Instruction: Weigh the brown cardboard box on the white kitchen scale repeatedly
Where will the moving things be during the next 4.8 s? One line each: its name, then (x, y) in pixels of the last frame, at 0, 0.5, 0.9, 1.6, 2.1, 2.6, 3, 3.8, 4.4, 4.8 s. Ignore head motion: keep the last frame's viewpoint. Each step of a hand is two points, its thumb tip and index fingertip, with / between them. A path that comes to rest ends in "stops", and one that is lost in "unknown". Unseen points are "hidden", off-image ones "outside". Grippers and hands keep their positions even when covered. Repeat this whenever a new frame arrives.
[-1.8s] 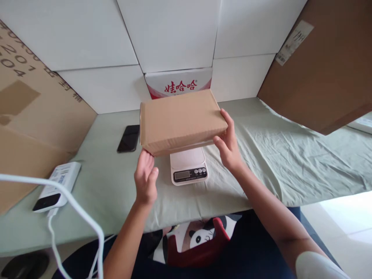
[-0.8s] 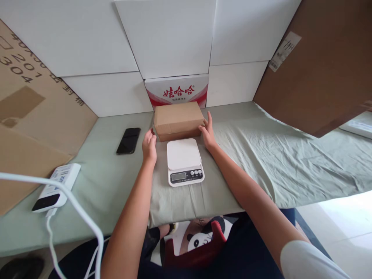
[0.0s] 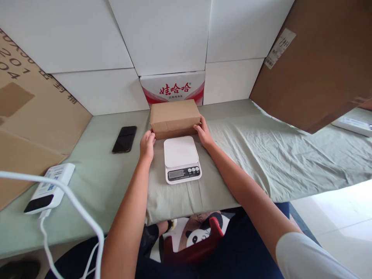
brown cardboard box: (175, 119) (175, 119) (175, 119) (175, 119) (174, 119) (177, 115) (176, 125) (177, 136) stops
left hand: (154, 133)/(155, 129) (140, 131)/(138, 125) (142, 131)/(141, 125) (146, 131)/(145, 126) (152, 132)/(151, 126) (156, 136)/(157, 126) (150, 164)/(144, 147) (150, 171)/(145, 157) (151, 170)/(146, 157) (147, 171)/(139, 155)
right hand: (194, 125)/(196, 112) (201, 122)/(208, 111) (202, 122)/(207, 112) (201, 122)/(201, 115) (196, 123)/(202, 112) (195, 125)/(197, 113) (204, 143)/(208, 122) (203, 150)/(205, 128) (205, 149)/(206, 126) (211, 146)/(216, 121)

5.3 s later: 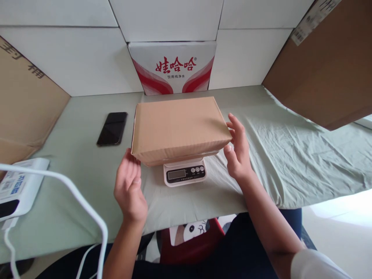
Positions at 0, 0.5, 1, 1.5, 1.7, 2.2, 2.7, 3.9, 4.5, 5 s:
brown cardboard box: (180, 129) (180, 129) (180, 129) (180, 129) (179, 130) (175, 120) (179, 92) (177, 100) (180, 133) (181, 133)
left hand: (139, 174)/(128, 153) (139, 174)/(128, 152) (140, 174)/(128, 154) (141, 174)/(129, 153) (142, 174)/(130, 154) (143, 167)/(135, 144) (153, 118)/(154, 113) (149, 124)/(153, 118) (150, 175)/(147, 154) (151, 174)/(145, 151)
right hand: (226, 147)/(228, 115) (224, 148)/(225, 116) (223, 148)/(224, 116) (223, 148)/(224, 116) (223, 147)/(223, 117) (220, 144)/(229, 103) (200, 114)/(214, 89) (200, 122)/(209, 96) (209, 160)/(229, 127) (214, 158)/(227, 129)

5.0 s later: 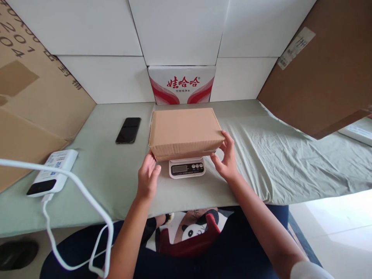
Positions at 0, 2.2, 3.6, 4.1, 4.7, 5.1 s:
brown cardboard box: (185, 133) (181, 113) (183, 108) (188, 131) stops
left hand: (161, 164)/(156, 147) (133, 125)/(133, 120) (160, 129)/(160, 120) (155, 166)/(156, 150) (156, 168)/(156, 149) (147, 166)/(148, 148)
right hand: (211, 154)/(221, 132) (205, 120)/(217, 108) (204, 126)/(209, 111) (216, 152)/(219, 136) (213, 152)/(217, 137) (217, 153)/(224, 131)

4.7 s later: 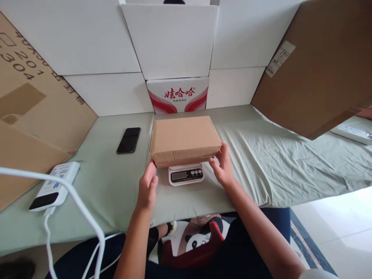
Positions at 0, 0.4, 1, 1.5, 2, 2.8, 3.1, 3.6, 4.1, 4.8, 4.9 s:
brown cardboard box: (184, 140) (184, 140) (184, 140) (182, 134) (182, 116) (179, 121) (179, 121) (176, 117) (179, 137) (181, 140) (181, 140)
left hand: (155, 175)/(155, 157) (147, 174)/(147, 156) (151, 176)/(154, 159) (147, 172)/(147, 150) (163, 132)/(163, 125) (158, 133)/(158, 128) (158, 133)/(161, 129) (164, 143)/(154, 127) (161, 174)/(148, 155) stops
right hand: (209, 158)/(213, 143) (213, 158)/(219, 136) (211, 159)/(218, 136) (212, 152)/(221, 126) (198, 124)/(205, 112) (196, 125)/(203, 112) (196, 125)/(203, 113) (196, 137)/(205, 114) (204, 156)/(210, 132) (208, 152)/(211, 132) (208, 152)/(211, 132)

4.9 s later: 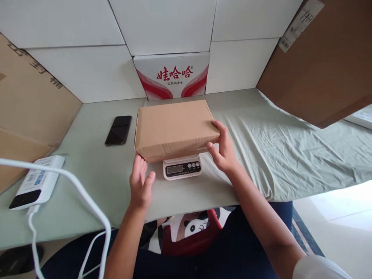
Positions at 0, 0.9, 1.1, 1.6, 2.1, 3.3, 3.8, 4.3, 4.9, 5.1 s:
brown cardboard box: (176, 130) (176, 130) (175, 130) (175, 130) (175, 130) (175, 129) (175, 130) (170, 108) stops
left hand: (155, 171)/(140, 148) (153, 169)/(135, 146) (149, 170)/(129, 147) (151, 170)/(133, 146) (150, 170)/(134, 147) (152, 170)/(135, 148) (150, 170)/(138, 149) (153, 126)/(147, 116) (152, 128)/(144, 116) (155, 133)/(149, 119)

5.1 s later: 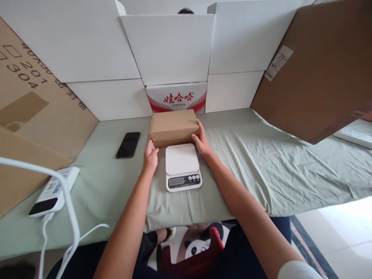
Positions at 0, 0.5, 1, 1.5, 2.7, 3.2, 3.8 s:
brown cardboard box: (174, 128) (176, 139) (179, 145) stops
left hand: (159, 148)/(155, 135) (154, 172)/(144, 154) (156, 180)/(148, 164) (157, 180)/(147, 163) (156, 180)/(142, 163) (157, 180)/(144, 163) (158, 179)/(147, 162)
right hand: (193, 133)/(197, 119) (202, 154)/(207, 133) (206, 160)/(209, 142) (207, 159)/(208, 141) (209, 159)/(215, 138) (208, 159)/(211, 139) (206, 160)/(210, 139)

